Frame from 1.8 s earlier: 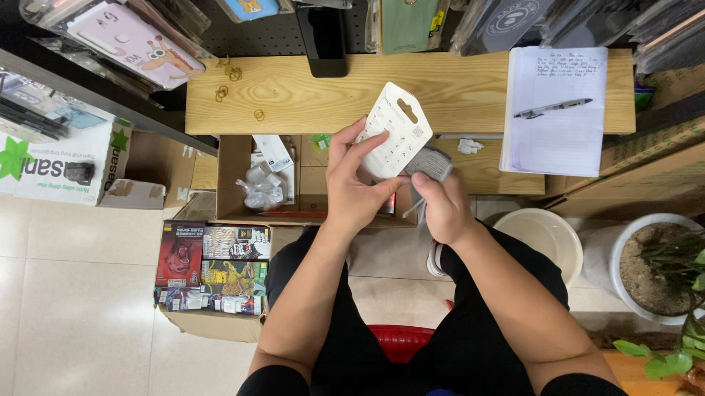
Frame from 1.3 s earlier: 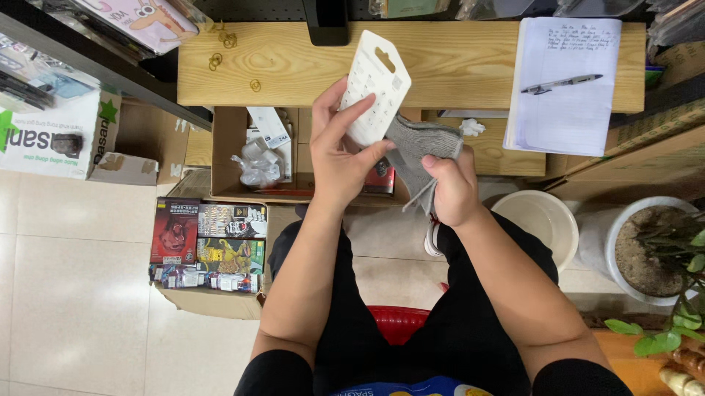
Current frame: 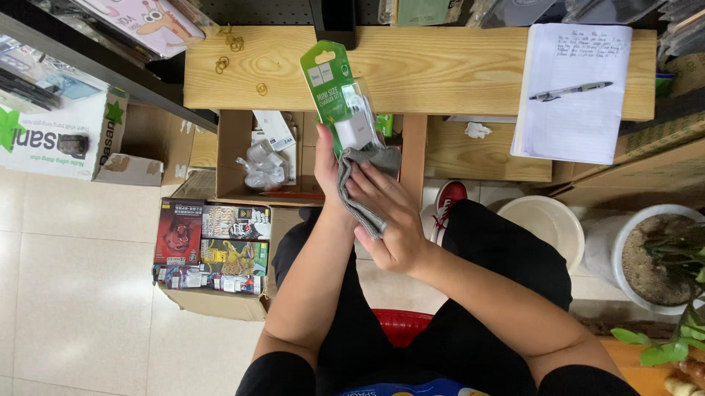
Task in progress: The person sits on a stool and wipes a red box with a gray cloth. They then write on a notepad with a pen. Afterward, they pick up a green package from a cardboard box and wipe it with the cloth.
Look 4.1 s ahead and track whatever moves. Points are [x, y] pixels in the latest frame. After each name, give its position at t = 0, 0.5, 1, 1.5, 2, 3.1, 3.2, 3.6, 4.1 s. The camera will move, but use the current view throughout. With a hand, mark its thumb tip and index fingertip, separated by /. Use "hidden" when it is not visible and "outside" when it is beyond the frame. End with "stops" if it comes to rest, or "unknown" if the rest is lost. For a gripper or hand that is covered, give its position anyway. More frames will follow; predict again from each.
green and white charger package: [343, 110] [335, 110] [353, 119] [317, 123] [337, 126] [328, 123] [322, 123] [352, 130] [352, 132]
gray cloth: [366, 179] [371, 187] [385, 186] [381, 173] [364, 184] [380, 173] [388, 169] [400, 150] [392, 155]
left hand: [323, 131]/[364, 115] [321, 131]/[321, 94] [333, 135]/[336, 90] [286, 122]/[323, 96] [300, 125]/[354, 103] [287, 118]/[339, 95] [281, 117]/[332, 92] [322, 126]/[370, 104] [326, 130]/[384, 109]
right hand: [361, 229]/[349, 187] [380, 220]/[360, 193] [391, 202]/[372, 181] [392, 176]/[384, 169] [355, 233]/[330, 198] [378, 214]/[356, 184] [390, 203]/[368, 176] [397, 195]/[379, 154] [373, 199]/[367, 163]

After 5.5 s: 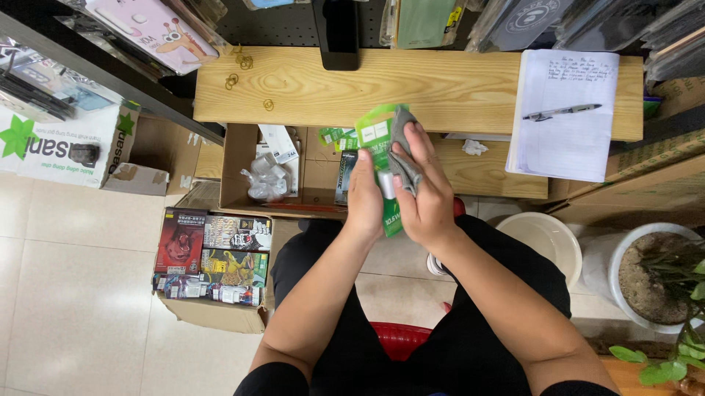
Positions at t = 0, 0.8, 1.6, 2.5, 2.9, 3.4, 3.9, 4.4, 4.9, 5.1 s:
green and white charger package: [384, 171] [384, 159] [344, 143] [335, 140] [315, 144] [410, 149] [392, 146] [396, 148] [392, 150] [408, 146]
gray cloth: [404, 152] [435, 158] [400, 181] [363, 202] [376, 188] [437, 145] [411, 180] [424, 181] [432, 195] [446, 187]
left hand: [358, 151]/[392, 157] [346, 147]/[377, 153] [310, 130]/[339, 129] [294, 133]/[343, 115] [276, 133]/[325, 114] [400, 177]/[406, 129] [396, 181]/[390, 127] [405, 184]/[392, 130] [410, 191]/[398, 139] [427, 188]/[417, 137]
right hand: [399, 178]/[396, 149] [450, 153]/[429, 146] [414, 177]/[400, 177] [351, 254]/[331, 221] [390, 204]/[371, 191] [447, 168]/[429, 129] [411, 192]/[395, 170] [424, 184]/[401, 171] [444, 180]/[427, 183] [472, 162]/[440, 143]

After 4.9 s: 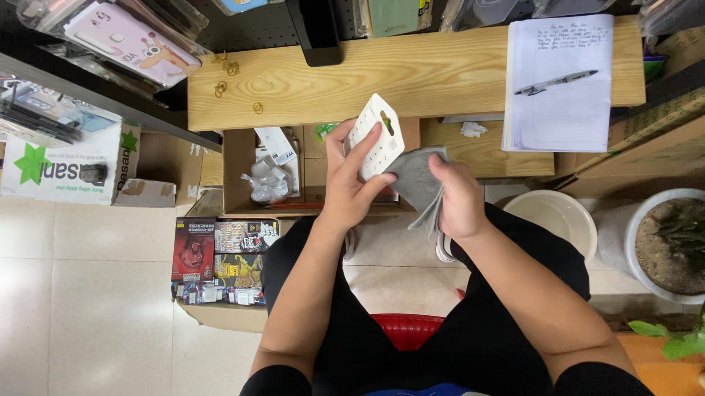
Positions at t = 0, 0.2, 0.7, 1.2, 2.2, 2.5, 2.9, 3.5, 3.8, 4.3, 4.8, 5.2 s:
green and white charger package: [372, 141] [388, 135] [396, 131] [411, 153] [379, 130] [358, 143] [383, 163] [390, 137] [400, 144] [367, 199] [359, 206] [333, 181]
gray cloth: [419, 181] [429, 172] [443, 148] [438, 138] [425, 162] [449, 133] [410, 131] [419, 168] [453, 144] [403, 144] [391, 149] [401, 152]
left hand: [395, 180]/[377, 129] [411, 175]/[395, 125] [414, 164]/[410, 129] [413, 179]/[425, 152] [385, 164]/[390, 130] [339, 138]/[347, 114] [371, 151]/[384, 127] [389, 162]/[391, 121] [392, 158]/[399, 124] [351, 159]/[414, 180] [356, 159]/[409, 196] [308, 148]/[378, 159]
right hand: [429, 166]/[413, 171] [451, 144]/[420, 129] [471, 133]/[442, 109] [463, 129]/[423, 104] [443, 134]/[418, 118] [503, 120]/[474, 103] [400, 176]/[387, 152] [442, 156]/[425, 151] [494, 127]/[474, 102] [420, 182]/[390, 162] [407, 194]/[377, 172] [421, 178]/[392, 159]

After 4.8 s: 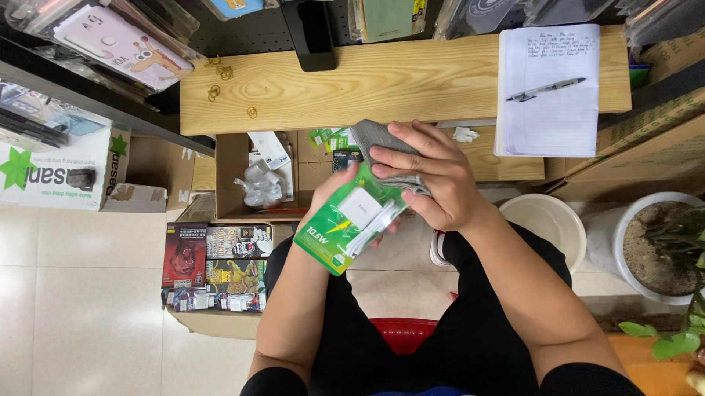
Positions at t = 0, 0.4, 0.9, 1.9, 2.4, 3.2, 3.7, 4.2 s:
green and white charger package: [356, 209] [330, 184] [376, 196] [377, 173] [376, 175] [399, 195] [386, 164] [378, 138]
gray cloth: [388, 152] [398, 155] [388, 132] [427, 141] [418, 146] [412, 134] [420, 128] [414, 179]
left hand: [352, 162]/[405, 199] [305, 151]/[375, 162] [371, 173]/[392, 161] [368, 170]/[382, 130] [368, 169]/[383, 132] [397, 175]/[407, 140] [373, 160]/[382, 126] [393, 172]/[381, 131]
right hand: [404, 197]/[374, 175] [418, 181]/[389, 162] [398, 176]/[368, 157] [449, 152]/[422, 148] [440, 137]/[431, 156] [416, 155]/[397, 126] [428, 139]/[411, 153] [430, 149]/[398, 152]

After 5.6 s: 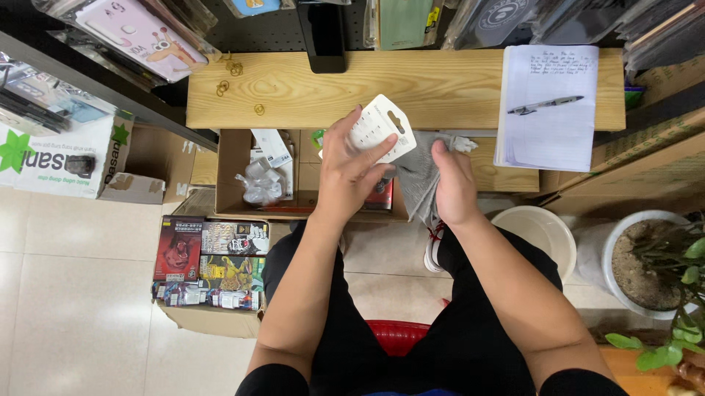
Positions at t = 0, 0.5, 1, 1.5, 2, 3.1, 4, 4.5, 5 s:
green and white charger package: [376, 136] [383, 136] [360, 130] [286, 136] [345, 129] [387, 197] [376, 142] [424, 192] [340, 142]
gray cloth: [421, 174] [419, 172] [382, 163] [349, 182] [395, 190] [405, 141] [383, 168] [444, 124] [355, 187]
left hand: [392, 168]/[396, 145] [400, 173]/[394, 141] [345, 137]/[356, 117] [250, 132]/[277, 100] [315, 131]/[308, 112] [383, 151]/[414, 172] [354, 143]/[391, 152] [418, 177]/[440, 180] [323, 124]/[353, 132]
right hand: [420, 136]/[407, 158] [425, 137]/[413, 154] [369, 209]/[353, 179] [354, 216]/[337, 196] [394, 165]/[395, 157] [381, 187]/[372, 146] [356, 212]/[348, 171] [471, 119]/[447, 108] [332, 234]/[326, 200]

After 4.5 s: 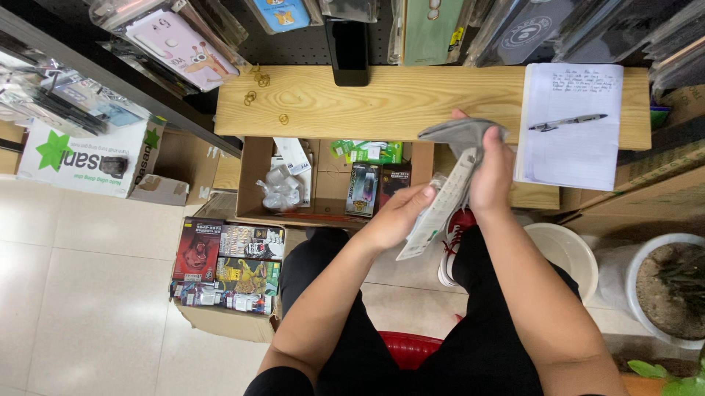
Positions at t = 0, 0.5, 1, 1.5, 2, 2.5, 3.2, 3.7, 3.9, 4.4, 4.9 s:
green and white charger package: [441, 202] [360, 151] [406, 177] [392, 166] [415, 183] [420, 189] [365, 149] [339, 130] [365, 134] [410, 167] [448, 206]
gray cloth: [463, 136] [372, 195] [409, 160] [460, 146] [442, 141] [462, 138] [379, 188] [427, 186] [434, 161] [414, 154] [463, 132]
left hand: [435, 188]/[457, 191] [344, 134]/[373, 142] [395, 161]/[428, 166] [372, 150]/[400, 158] [403, 160]/[422, 142] [401, 173]/[417, 143] [333, 146]/[352, 125] [318, 121]/[346, 108] [336, 122]/[367, 111] [399, 152]/[430, 152] [446, 187]/[467, 186]
right hand: [489, 132]/[466, 121] [349, 240]/[344, 206] [407, 192]/[396, 153] [509, 114]/[474, 105] [451, 165]/[425, 125] [468, 136]/[459, 114] [365, 244]/[349, 206] [457, 182]/[452, 166] [436, 202]/[417, 157] [393, 192]/[388, 153] [491, 125]/[471, 115]

